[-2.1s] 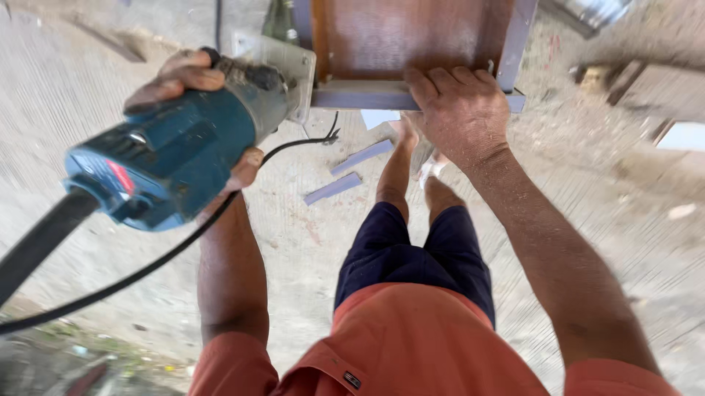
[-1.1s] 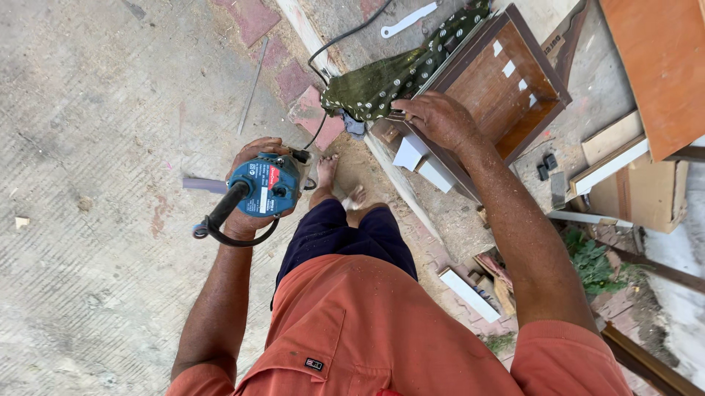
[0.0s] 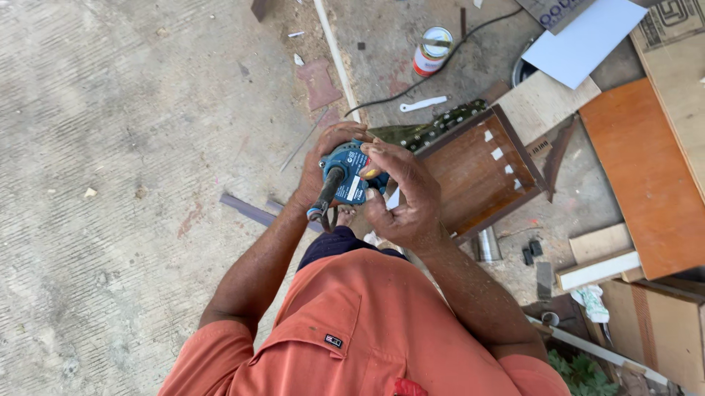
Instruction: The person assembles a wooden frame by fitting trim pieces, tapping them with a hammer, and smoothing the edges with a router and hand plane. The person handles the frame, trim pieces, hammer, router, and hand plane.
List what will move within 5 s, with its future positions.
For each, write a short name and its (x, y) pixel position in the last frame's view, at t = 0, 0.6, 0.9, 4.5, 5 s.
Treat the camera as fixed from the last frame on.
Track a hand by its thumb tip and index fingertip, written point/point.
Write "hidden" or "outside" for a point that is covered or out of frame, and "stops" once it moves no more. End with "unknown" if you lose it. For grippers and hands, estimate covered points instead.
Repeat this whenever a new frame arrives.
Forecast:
blue electric trim router: (352, 174) (325, 137) (241, 76) hidden outside
left hand: (367, 183)/(358, 138) (349, 159)/(335, 107) (243, 86)/(248, 49) unknown
right hand: (373, 188)/(373, 150) (435, 201)/(461, 171) (416, 218)/(413, 202) (389, 206)/(405, 201) (457, 159)/(477, 152)

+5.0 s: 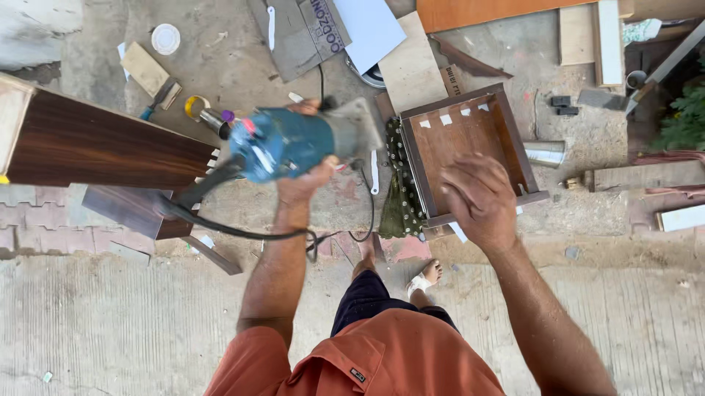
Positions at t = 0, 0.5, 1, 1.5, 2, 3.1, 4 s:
blue electric trim router: (300, 141) (428, 218) (421, 239) (478, 227) (492, 169) (518, 180) (499, 178)
wooden drawer frame: (465, 154) (465, 154) (465, 154) (465, 154) (465, 154) (465, 169) (455, 175)
left hand: (331, 155)/(312, 120) (423, 207)/(428, 179) (426, 231)/(426, 212) (479, 238)/(482, 218) (507, 192)/(501, 176) (538, 202)/(540, 173) (512, 201)/(512, 178)
right hand: (442, 191)/(444, 174) (455, 251)/(451, 211) (428, 262)/(437, 241) (483, 241)/(531, 201) (519, 273)/(526, 261) (430, 231)/(461, 217) (431, 233)/(462, 216)

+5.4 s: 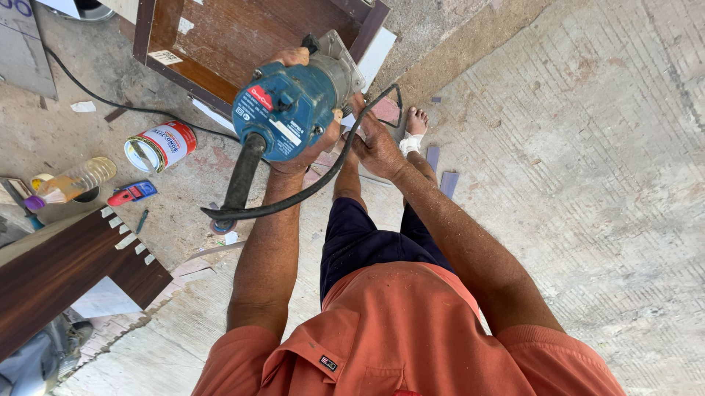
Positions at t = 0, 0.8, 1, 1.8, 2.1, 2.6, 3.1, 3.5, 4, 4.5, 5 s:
blue electric trim router: (295, 101) (284, 173) (281, 182) (276, 205) (268, 221) (237, 210) (281, 179) (305, 138) (288, 62) (280, 22) (245, 14)
wooden drawer frame: (253, 38) (263, 58) (265, 62) (272, 68) (274, 71) (269, 69) (268, 50) (257, 37) (252, 13) (249, 31) (261, 38)
left hand: (333, 111)/(329, 116) (314, 152)/(305, 151) (311, 160)/(302, 160) (295, 183)/(284, 181) (286, 195)/(273, 192) (251, 187)/(234, 181) (299, 163)/(283, 153) (318, 129)/(305, 118) (316, 71)/(304, 58) (326, 53)/(318, 36) (307, 44)/(292, 19)
right hand: (350, 137)/(350, 97) (348, 144)/(355, 91) (349, 145)/(357, 90) (346, 142)/(359, 85) (349, 145)/(360, 85) (330, 153)/(352, 93) (406, 83)/(423, 51) (362, 78)/outside (346, 78)/(389, 1) (346, 79)/(387, 2) (343, 74)/outside

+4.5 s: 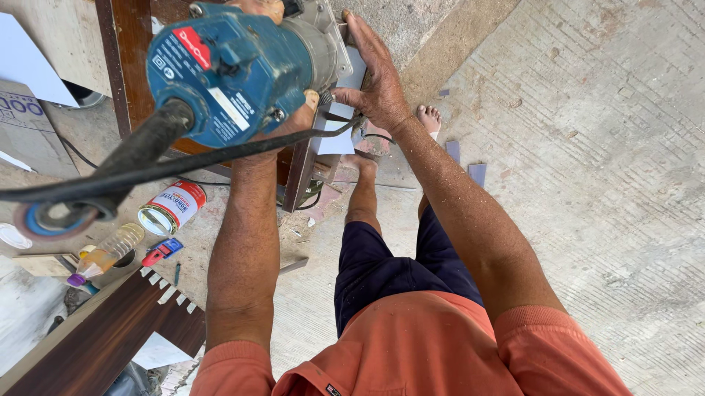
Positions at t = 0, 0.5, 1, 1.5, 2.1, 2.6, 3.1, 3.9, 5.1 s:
blue electric trim router: (242, 72) (200, 77) (219, 25) (230, 40) (217, 47) (242, 55) (257, 82) (255, 166) (273, 234)
wooden drawer frame: (215, 88) (229, 91) (220, 101) (213, 103) (217, 94) (216, 87) (210, 82) (220, 81) (235, 87)
left hand: (297, 88)/(284, 75) (270, 88)/(248, 69) (289, 50)/(277, 38) (301, 62)/(292, 58) (298, 62)/(288, 56) (301, 77)/(290, 70) (302, 101)/(291, 92) (282, 155)/(272, 147) (268, 214)/(261, 201)
right hand: (327, 106)/(349, 20) (323, 102)/(342, 17) (318, 112)/(346, 17) (317, 112)/(340, 21) (316, 113)/(343, 18) (318, 114)/(343, 22) (320, 114)/(344, 20) (327, 116)/(349, 24) (350, 94)/(375, 3)

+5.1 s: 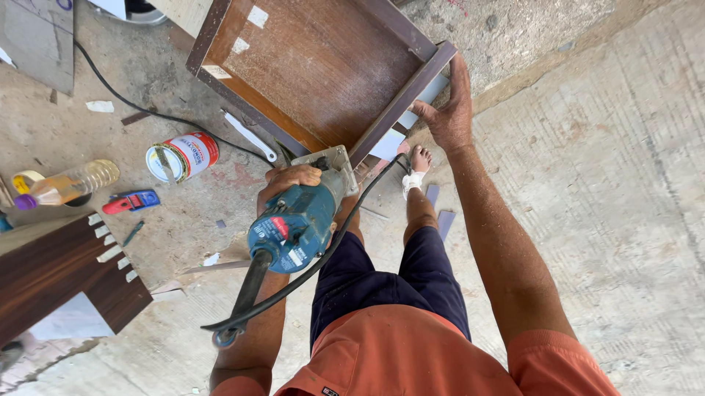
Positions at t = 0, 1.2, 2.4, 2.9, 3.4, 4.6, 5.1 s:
blue electric trim router: (303, 215) (229, 285) (276, 294) (291, 293) (291, 269) (202, 210) (172, 202)
wooden drawer frame: (317, 66) (338, 56) (344, 49) (333, 39) (298, 50) stops
left hand: (307, 194)/(301, 180) (264, 271)/(232, 255) (275, 284)/(257, 269) (289, 274)/(277, 254) (298, 268)/(297, 256) (212, 230)/(245, 214) (169, 242)/(173, 225)
right hand: (404, 112)/(452, 47) (387, 165)/(360, 155) outside outside (355, 290)/(340, 224) (260, 261)/(226, 208) (208, 244)/(194, 193)

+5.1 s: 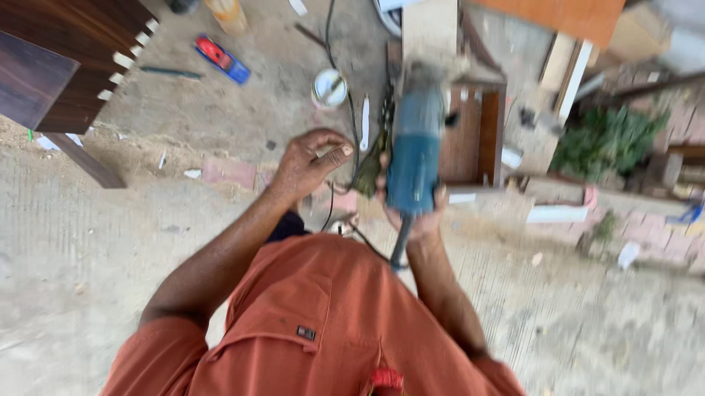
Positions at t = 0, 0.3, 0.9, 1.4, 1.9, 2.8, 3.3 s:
blue electric trim router: (416, 148) (400, 120) (393, 121) (369, 115) (313, 46) (288, 12) (288, 12)
wooden drawer frame: (457, 134) (457, 134) (457, 134) (457, 134) (457, 134) (457, 134) (441, 143)
left hand: (351, 152)/(351, 144) (377, 194)/(371, 133) (369, 191)/(362, 125) (328, 183)/(337, 126) (321, 73)/(313, 54) (277, 48)/(273, 34) (412, 206)/(417, 189)
right hand: (444, 188)/(396, 147) (412, 144)/(379, 135) (401, 143)/(374, 132) (359, 138)/(359, 121) (285, 103)/(329, 65) (481, 208)/(492, 209) (474, 193)/(473, 179)

